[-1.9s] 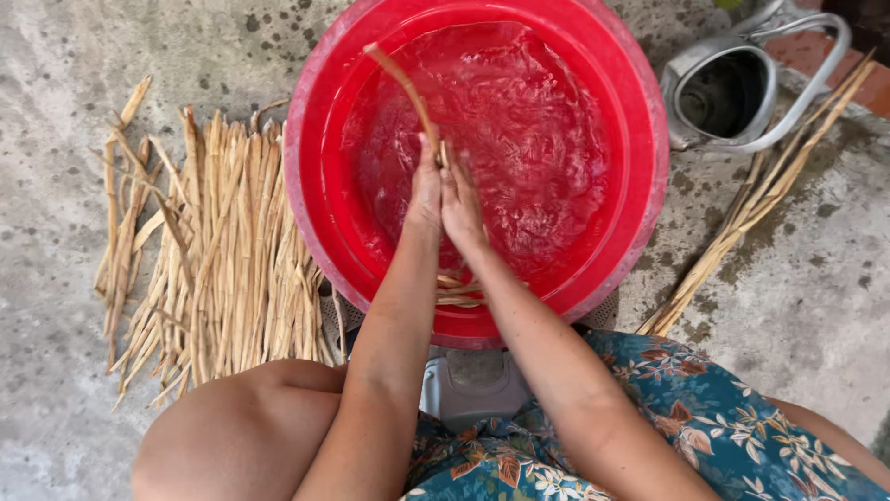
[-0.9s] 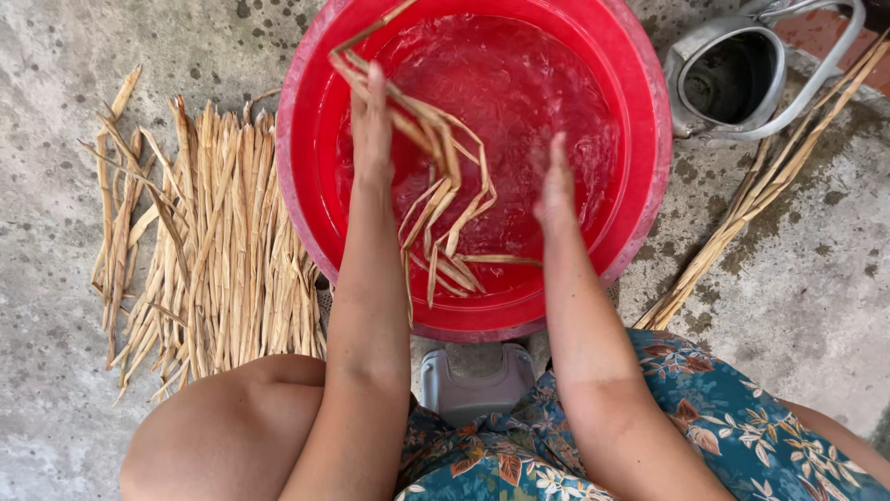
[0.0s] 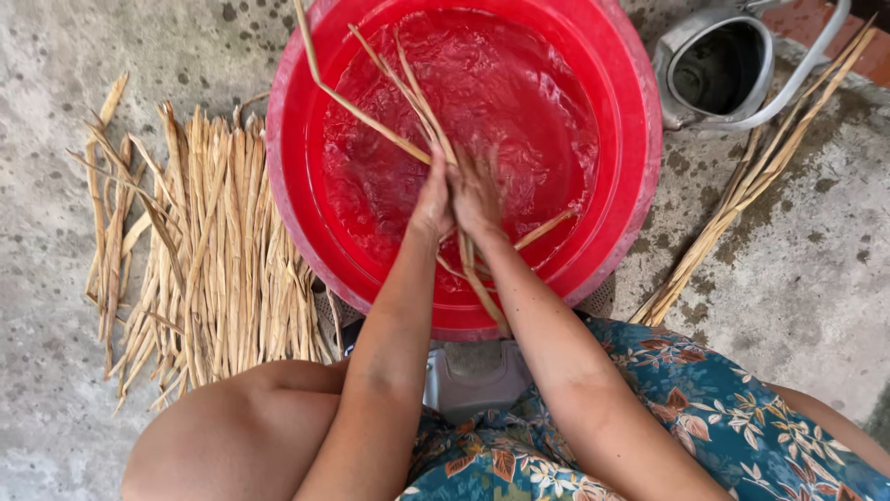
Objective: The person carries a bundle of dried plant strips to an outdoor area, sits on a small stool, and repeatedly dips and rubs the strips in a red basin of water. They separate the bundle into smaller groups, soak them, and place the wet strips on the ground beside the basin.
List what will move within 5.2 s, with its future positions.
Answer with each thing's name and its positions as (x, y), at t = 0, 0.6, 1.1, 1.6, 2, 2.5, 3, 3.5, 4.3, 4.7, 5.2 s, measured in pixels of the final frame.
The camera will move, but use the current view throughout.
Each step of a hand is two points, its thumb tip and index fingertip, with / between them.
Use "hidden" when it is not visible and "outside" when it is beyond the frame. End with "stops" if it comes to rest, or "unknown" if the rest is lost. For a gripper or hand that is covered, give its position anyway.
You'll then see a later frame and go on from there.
bundle of dried plant strips: (448, 160) (476, 95) (489, 146) (554, 114) (518, 134) (456, 150) (478, 148) (531, 179) (497, 148) (512, 217) (456, 175)
left hand: (441, 143)/(464, 152) (488, 70)/(493, 44) (490, 197)/(469, 196) (546, 187)/(549, 180) (542, 170)/(537, 157) (463, 223)/(462, 230) (515, 138)/(527, 151) (521, 201)/(512, 232) (391, 216)/(389, 229) (471, 292)/(449, 309) (388, 241)/(392, 249)
right hand: (448, 154)/(455, 127) (484, 159)/(465, 139) (481, 197)/(476, 202) (511, 149)/(510, 156) (533, 198)/(526, 189) (474, 218)/(476, 210) (565, 187)/(536, 173) (494, 196)/(488, 199) (512, 158)/(469, 128) (549, 126)/(543, 126) (511, 169)/(441, 146)

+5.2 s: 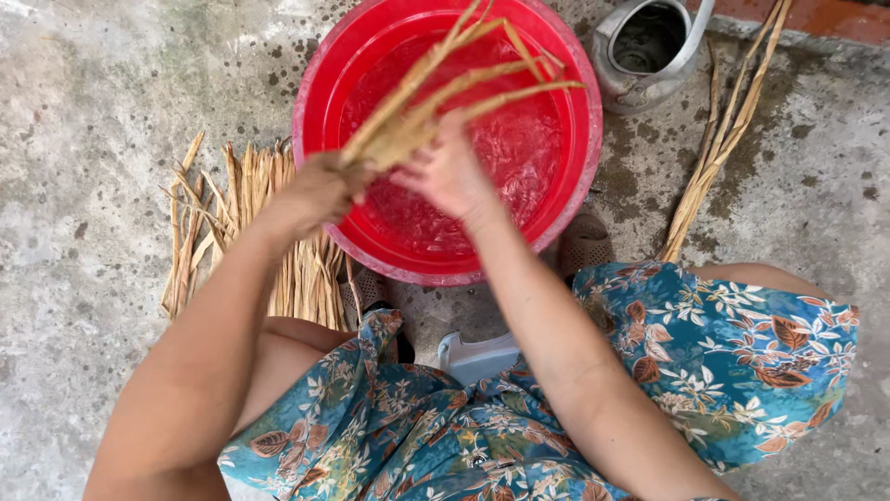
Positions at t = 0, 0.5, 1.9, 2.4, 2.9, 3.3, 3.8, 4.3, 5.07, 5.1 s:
bundle of dried plant strips: (417, 118) (461, 157) (432, 129) (365, 89) (456, 166) (419, 113) (471, 156) (403, 66) (404, 113) (402, 116)
left hand: (373, 171)/(381, 187) (383, 194)/(390, 201) (426, 185)/(427, 209) (310, 158)/(328, 145) (448, 228)/(442, 255) (392, 187)/(400, 187) (470, 247)/(454, 272) (400, 121)/(402, 124) (425, 142)/(448, 146) (423, 142)/(447, 146)
right hand: (457, 109)/(414, 116) (555, 106)/(535, 113) (407, 144)/(398, 133) (572, 122)/(534, 139) (461, 135)/(446, 142) (534, 101)/(472, 110) (479, 119)/(468, 131) (506, 124)/(484, 129) (416, 149)/(416, 144) (415, 147)/(415, 145)

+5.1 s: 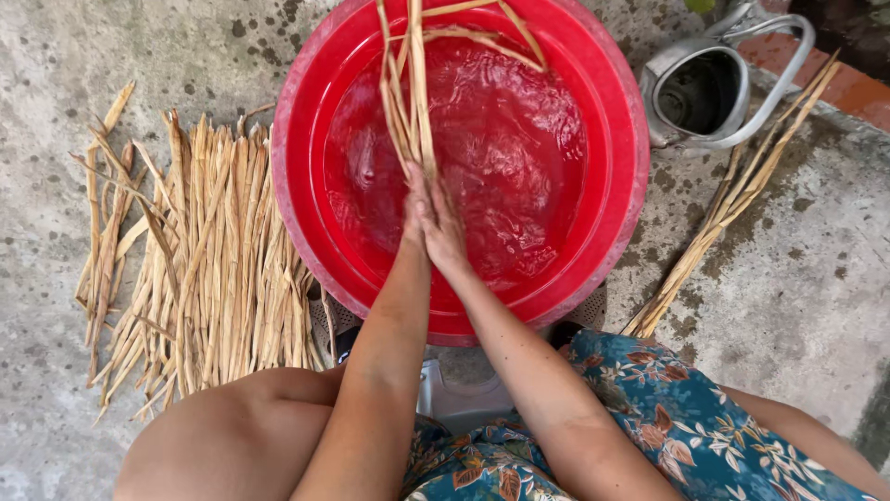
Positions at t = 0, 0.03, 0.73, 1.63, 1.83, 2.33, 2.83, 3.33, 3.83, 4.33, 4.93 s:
bundle of dried plant strips: (414, 118) (411, 121) (435, 130) (418, 152) (454, 150) (464, 153) (496, 188) (447, 188) (470, 198) (454, 138) (449, 152)
left hand: (434, 156)/(456, 160) (431, 156)/(455, 158) (469, 165)/(485, 182) (420, 148)/(447, 152) (450, 155)/(475, 156) (472, 160)/(488, 155) (514, 260)/(511, 250) (443, 152)/(471, 158) (470, 129)/(482, 143) (411, 143)/(400, 133) (465, 187)/(473, 186)
right hand: (428, 173)/(424, 159) (427, 169)/(423, 159) (467, 172)/(464, 181) (408, 171)/(425, 135) (457, 142)/(453, 119) (470, 151)/(475, 134) (487, 158)/(480, 173) (434, 144)/(437, 121) (482, 131)/(485, 106) (485, 156)/(493, 147) (459, 181)/(449, 179)

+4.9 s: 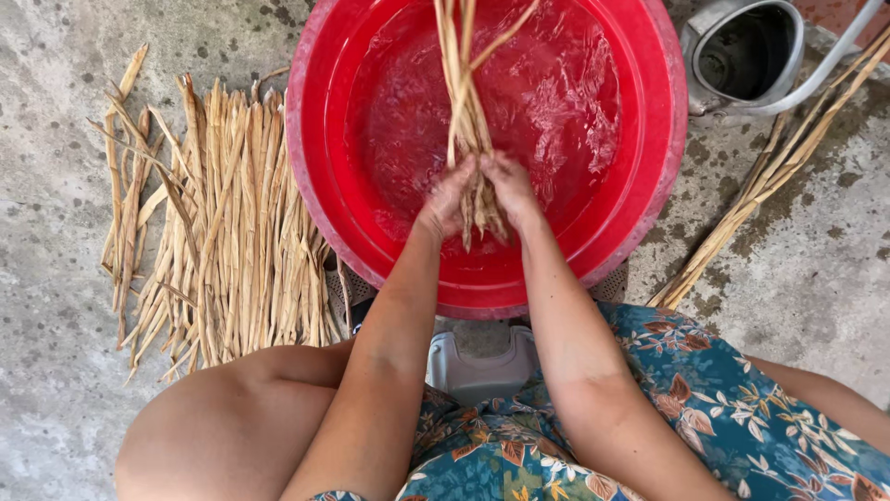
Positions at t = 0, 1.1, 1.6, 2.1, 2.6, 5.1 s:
bundle of dried plant strips: (467, 118) (447, 113) (430, 96) (432, 123) (463, 122) hidden
left hand: (483, 155)/(491, 155) (489, 129)/(482, 100) (469, 140)/(471, 132) (470, 193)/(470, 205) (490, 178)/(489, 190) (308, 254)/(236, 215)
right hand: (477, 149)/(466, 147) (550, 147)/(520, 141) (529, 152)/(531, 139) (440, 169)/(469, 158) (489, 171)/(489, 168) unknown

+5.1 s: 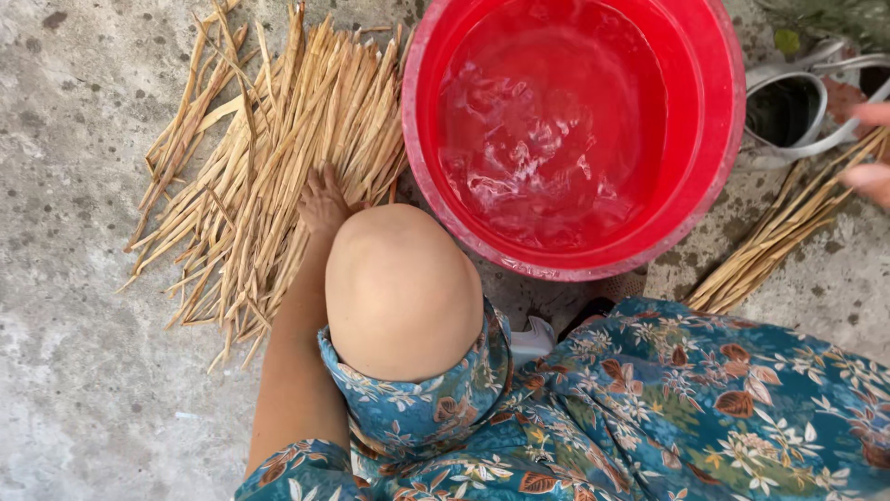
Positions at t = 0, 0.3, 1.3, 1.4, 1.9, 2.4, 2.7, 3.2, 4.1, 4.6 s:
bundle of dried plant strips: hidden hidden (306, 70) (305, 62) (556, 63) (551, 128) (491, 100) (515, 141) (600, 30) (554, 45)
left hand: (375, 203)/(322, 148) (358, 192)/(317, 161) (305, 139)/(280, 108) (298, 130)/(268, 95) (503, 16)/outside (537, 9)/outside (532, 25)/outside (541, 95)/(526, 51) outside outside

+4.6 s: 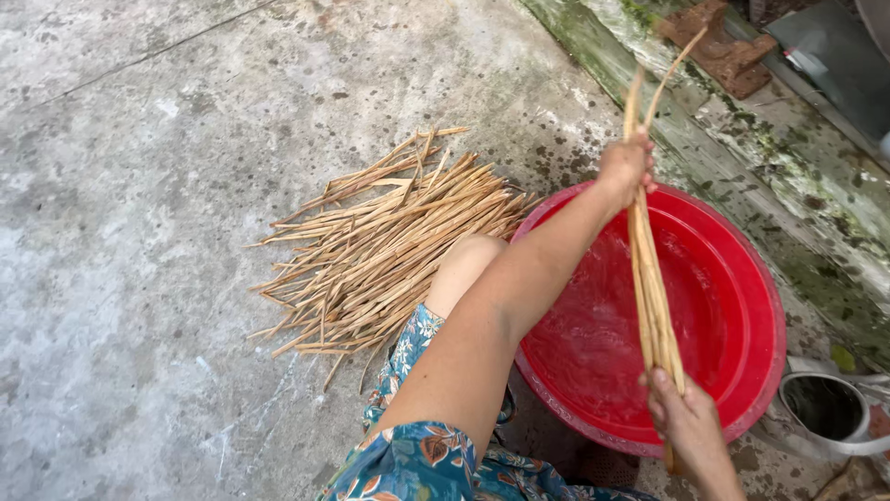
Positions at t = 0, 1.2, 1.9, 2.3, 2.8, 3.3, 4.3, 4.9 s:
bundle of dried plant strips: (645, 257) (659, 256) (693, 315) (697, 369) (775, 415) (714, 342) (699, 346) (696, 315)
left hand: (648, 118)/(660, 144) (673, 173)/(683, 193) (710, 332)/(711, 331) (706, 374)/(686, 385) (696, 397)/(691, 390) (680, 334)/(671, 345) (669, 347)/(663, 345) (674, 311)/(671, 306)
right hand: (658, 372)/(642, 387) (654, 355)/(635, 362) (642, 348)/(634, 342) (716, 344)/(713, 327) outside (746, 352)/(708, 325) (729, 346)/(702, 329) outside/(848, 396)

